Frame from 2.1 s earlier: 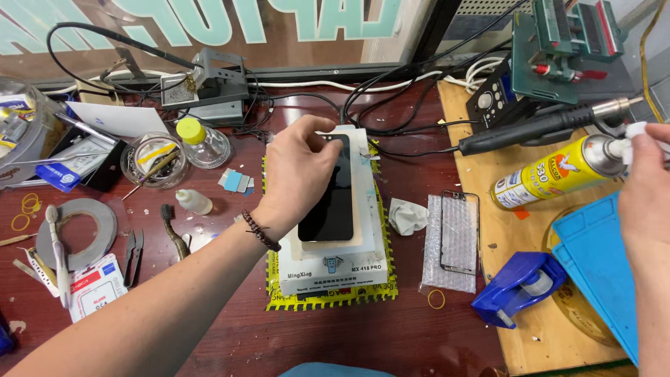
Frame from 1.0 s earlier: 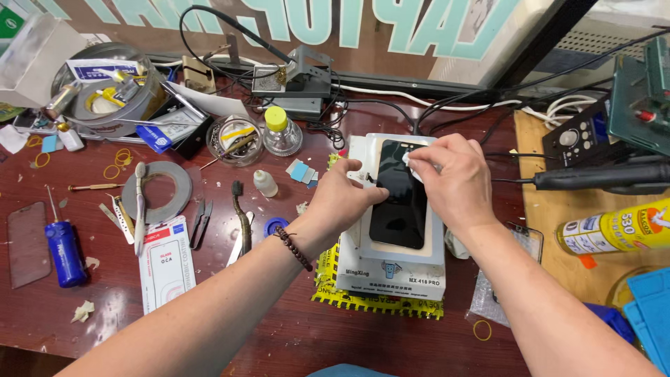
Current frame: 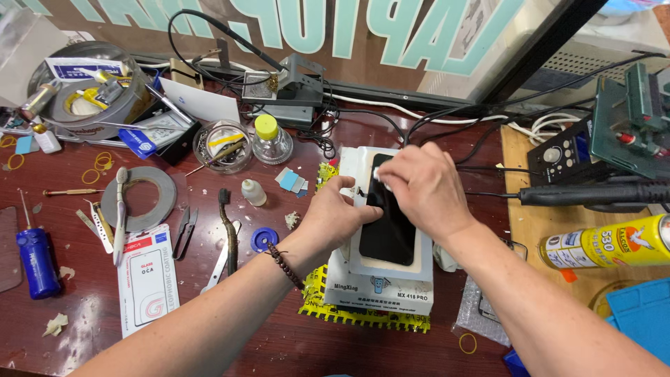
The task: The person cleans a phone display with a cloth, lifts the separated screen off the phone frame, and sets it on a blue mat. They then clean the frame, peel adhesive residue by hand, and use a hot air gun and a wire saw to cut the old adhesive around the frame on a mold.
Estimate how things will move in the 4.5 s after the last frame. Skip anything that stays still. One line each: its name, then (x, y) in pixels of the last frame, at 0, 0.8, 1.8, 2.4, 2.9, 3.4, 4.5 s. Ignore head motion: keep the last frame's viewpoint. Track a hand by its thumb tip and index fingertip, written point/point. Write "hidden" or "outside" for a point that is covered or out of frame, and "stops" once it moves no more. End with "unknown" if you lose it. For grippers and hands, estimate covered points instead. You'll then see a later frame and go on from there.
small white cleaning cloth: (381, 175) (387, 171) (404, 188) (433, 160) (462, 166) (459, 273) (431, 336)
left hand: (378, 214)/(353, 182) (380, 220)/(355, 189) (377, 219)/(350, 188) (376, 223)/(351, 192) (367, 220)/(349, 198) (369, 227)/(348, 208) (376, 238)/(352, 212)
right hand: (387, 179)/(388, 177) (394, 180)/(390, 176) (409, 195)/(406, 191) (433, 155)/(434, 153) (470, 159)/(473, 161) (436, 275)/(435, 258) (426, 295)/(418, 317)

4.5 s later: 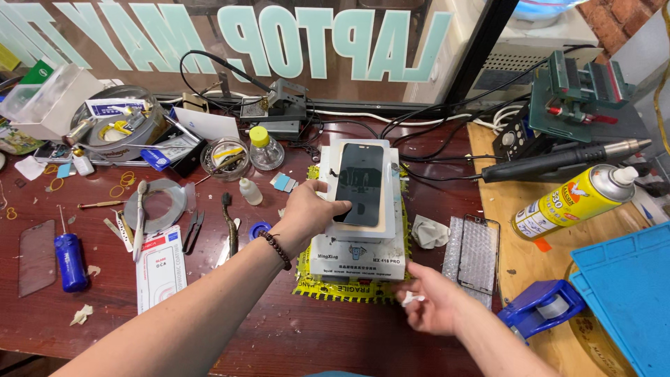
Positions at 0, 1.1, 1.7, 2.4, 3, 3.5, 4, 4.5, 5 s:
black phone display: (358, 185) (360, 165) (352, 150) (352, 136) (371, 146) (372, 161) (377, 162) (386, 146) (389, 144)
small white cleaning cloth: (411, 299) hidden hidden (423, 191) hidden hidden hidden hidden (427, 185)
left hand: (348, 206)/(329, 190) (382, 182)/(352, 178) (335, 168)/(328, 174) (322, 142)/(336, 145) (347, 119)/(356, 111) (356, 118)/(358, 100) (347, 103)/(357, 114) (343, 121)/(351, 134) (359, 173)/(359, 169)
right hand: (404, 263)/(399, 284) (387, 169)/(379, 170) (385, 179)/(383, 181) (411, 156)/(395, 153) (389, 162)/(390, 159) (390, 176)/(391, 175) (397, 178)/(396, 175) (406, 160)/(403, 156) (411, 153)/(410, 153)

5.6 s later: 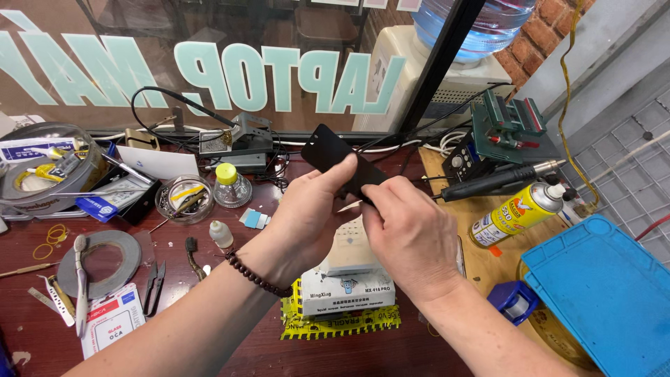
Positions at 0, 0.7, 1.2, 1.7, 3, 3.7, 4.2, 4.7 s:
black phone display: (354, 172) (371, 205) (374, 206) (378, 211) (373, 217) (373, 212) (371, 205) (372, 196)
left hand: (343, 155)/(352, 171) (346, 184)/(363, 189) (352, 187)/(365, 189) (320, 157)/(343, 179) (344, 172)/(350, 187) (314, 147)/(336, 175) (322, 149)/(342, 170) (326, 146)/(344, 166)
right hand: (361, 206)/(364, 190) (371, 190)/(379, 163) (381, 195)/(377, 196) (384, 200)/(387, 204) (380, 206)/(382, 210) (383, 205)/(386, 208) (381, 200)/(385, 203) (382, 195)/(385, 200)

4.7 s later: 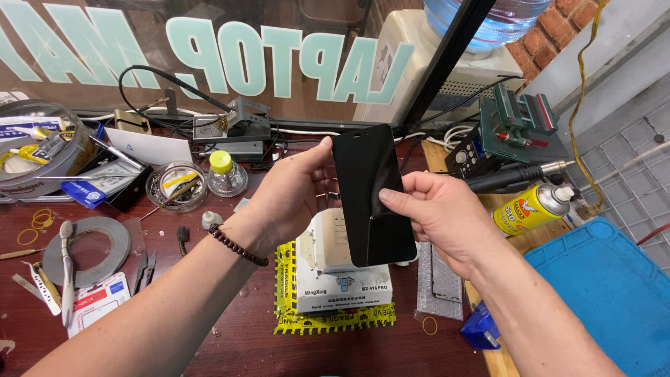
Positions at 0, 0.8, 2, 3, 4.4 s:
black phone display: (374, 196) (379, 202) (367, 184) (320, 189) (603, 289)
left hand: (326, 139)/(345, 162) (333, 141)/(348, 163) (346, 184)/(344, 190) (301, 191)/(298, 196) (544, 257)/(519, 267)
right hand: (385, 195)/(387, 200) (392, 190)/(400, 200) (388, 196)/(388, 197) (371, 232)/(356, 199) (560, 310)/(649, 290)

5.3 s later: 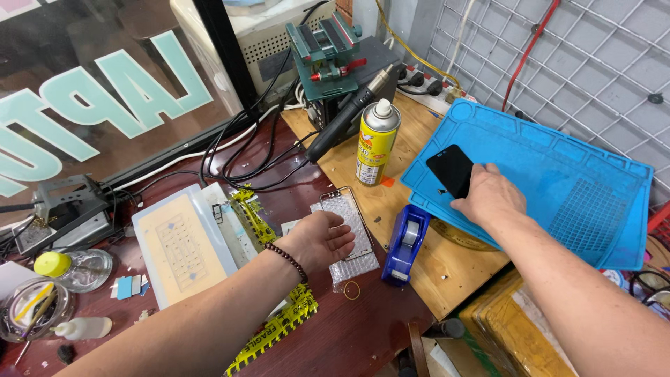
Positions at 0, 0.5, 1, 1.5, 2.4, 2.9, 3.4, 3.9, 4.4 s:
thin black phone frame: (347, 224) (347, 224) (342, 216) (309, 176) (185, 236) (182, 246) stops
bubble wrap pouch: (344, 237) (344, 237) (342, 229) (311, 197) (301, 212) (327, 205) (402, 220) (401, 218) (356, 220)
left hand: (338, 219)/(344, 224) (333, 228)/(329, 240) (334, 228)/(339, 233) (289, 192)/(274, 189) (170, 256)/(158, 261) (317, 200)/(321, 194) (387, 210)/(394, 213) (383, 209)/(390, 212) (345, 217)/(349, 215)
right hand: (453, 207)/(474, 177) (362, 224)/(370, 215) (356, 235)/(361, 228) (334, 205)/(338, 202) (317, 213)/(324, 212) (373, 187)/(381, 173) (463, 213)/(487, 174) (459, 209)/(483, 169) (450, 169)/(443, 145)

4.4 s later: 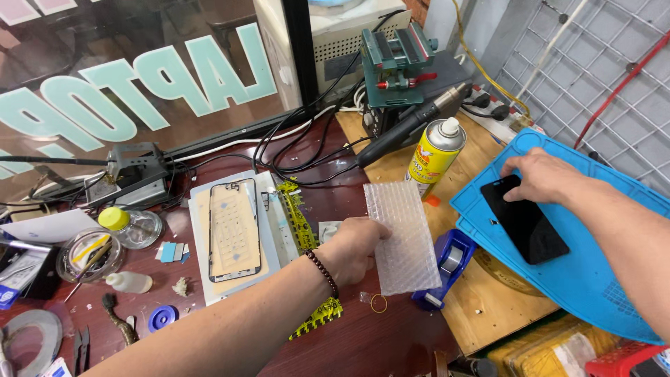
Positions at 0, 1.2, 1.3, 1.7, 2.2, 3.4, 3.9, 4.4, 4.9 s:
black phone display: (524, 219) (383, 230) (397, 228) (535, 212) (518, 213) (494, 209) stops
thin black phone frame: (234, 230) (234, 230) (234, 230) (234, 230) (234, 230) (234, 230) (233, 222) (226, 215) (161, 210)
bubble wrap pouch: (402, 238) (386, 235) (401, 232) (537, 216) (520, 214) (491, 211) stops
left hand: (390, 232)/(394, 230) (381, 225)/(387, 213) (392, 224)/(397, 212) (434, 239)/(435, 242) (402, 247)/(403, 252) (204, 223)/(207, 220) (217, 226)/(214, 229) (211, 213)/(202, 212) (177, 187)/(188, 184)
right hand: (508, 201)/(504, 174) (407, 178)/(418, 159) (423, 207)/(423, 210) (542, 208)/(543, 208) (522, 211)/(538, 181) (283, 198)/(294, 204) (268, 208)/(276, 206) (252, 197)/(260, 198) (173, 209)/(181, 203)

